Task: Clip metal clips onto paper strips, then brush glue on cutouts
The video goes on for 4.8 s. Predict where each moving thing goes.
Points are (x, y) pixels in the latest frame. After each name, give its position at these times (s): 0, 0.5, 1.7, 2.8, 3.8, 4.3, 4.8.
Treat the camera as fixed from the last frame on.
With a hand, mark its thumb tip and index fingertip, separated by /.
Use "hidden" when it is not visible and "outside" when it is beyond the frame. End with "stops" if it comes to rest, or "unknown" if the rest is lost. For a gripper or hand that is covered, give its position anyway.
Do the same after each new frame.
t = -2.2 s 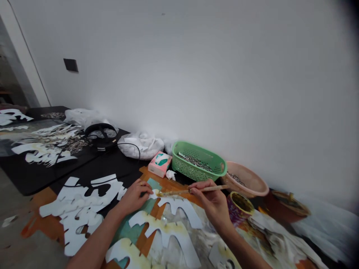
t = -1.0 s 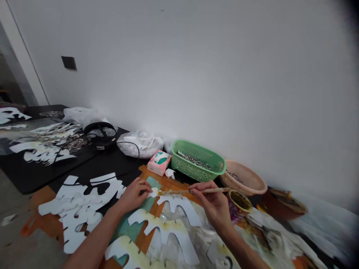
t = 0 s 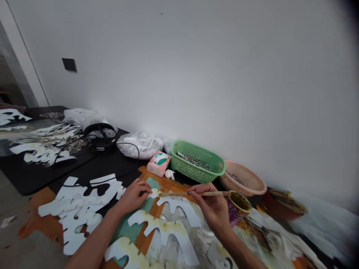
wooden glue brush: (195, 194) (207, 194) (201, 198) (204, 201) (206, 201) (211, 211) (211, 214)
right hand: (192, 191)/(196, 195) (208, 190)/(213, 192) (201, 195)/(206, 200) (200, 199)/(203, 204) (202, 199)/(205, 206) (209, 210)/(212, 218) (209, 214)/(210, 223)

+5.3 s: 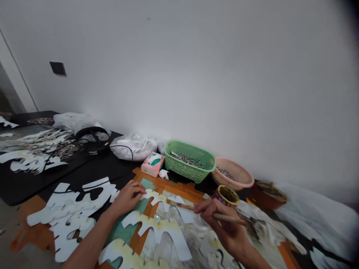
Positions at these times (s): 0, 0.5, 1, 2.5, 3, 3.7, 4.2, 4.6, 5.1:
wooden glue brush: (205, 212) (209, 219) (213, 224) (206, 225) (206, 228) (235, 210) (236, 220) (221, 214) (213, 215)
right hand: (205, 212)/(206, 223) (210, 221)/(215, 235) (220, 230)/(223, 248) (210, 258)/outside (211, 264)/outside (257, 251)/(244, 265) (230, 222)/(227, 224) (216, 216)/(215, 219) (210, 218)/(208, 221)

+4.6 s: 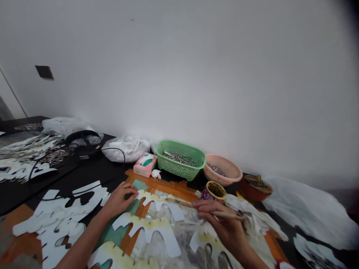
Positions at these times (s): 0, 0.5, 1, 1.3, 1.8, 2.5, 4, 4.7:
wooden glue brush: (205, 209) (198, 211) (200, 216) (196, 211) (197, 217) (200, 214) (201, 213) (196, 209)
right hand: (201, 212)/(200, 215) (195, 214)/(193, 217) (197, 217)/(194, 222) (194, 213)/(190, 218) (194, 218)/(191, 223) (198, 215)/(194, 220) (200, 214)/(197, 219) (193, 210)/(190, 216)

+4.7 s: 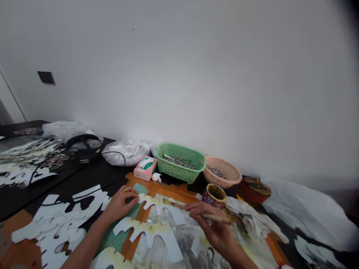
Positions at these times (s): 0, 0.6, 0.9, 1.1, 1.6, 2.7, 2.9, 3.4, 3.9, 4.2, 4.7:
wooden glue brush: (197, 211) (208, 220) (207, 218) (212, 218) (277, 203) (281, 181) (291, 180) (245, 193) (210, 202) (205, 201) (211, 206)
right hand: (194, 213)/(192, 218) (205, 220)/(203, 226) (204, 220)/(202, 225) (208, 217)/(206, 223) (262, 196)/(268, 198) (270, 172)/(276, 174) (283, 171)/(289, 173) unknown

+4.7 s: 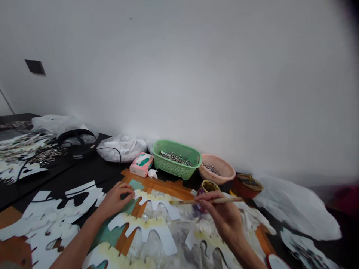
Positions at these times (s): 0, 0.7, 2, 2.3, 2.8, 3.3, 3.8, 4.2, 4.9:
wooden glue brush: (206, 201) (201, 198) (200, 205) (194, 202) (190, 210) (187, 216) (194, 224) (210, 215) (206, 218)
right hand: (202, 199)/(201, 200) (198, 197)/(196, 198) (196, 203)/(194, 205) (191, 201)/(189, 201) (189, 211)/(187, 212) (186, 219)/(182, 225) (194, 231)/(189, 243) (207, 220)/(204, 230) (203, 219)/(199, 225)

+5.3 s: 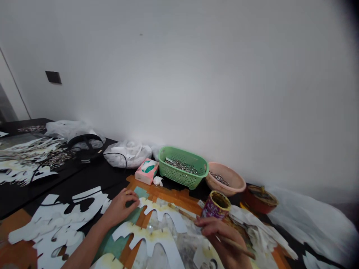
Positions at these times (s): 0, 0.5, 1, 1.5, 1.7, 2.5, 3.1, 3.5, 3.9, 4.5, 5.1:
wooden glue brush: (210, 229) (208, 231) (198, 229) (202, 233) (202, 233) (195, 232) (186, 238) (179, 221) (175, 222) (173, 236) (207, 230)
right hand: (205, 231)/(202, 239) (205, 232)/(201, 239) (194, 228)/(190, 235) (198, 235)/(197, 245) (198, 235)/(196, 244) (192, 235)/(189, 246) (184, 245)/(175, 252) (175, 223)/(173, 231) (174, 225)/(172, 243) (169, 253)/(171, 268) (209, 249)/(203, 256)

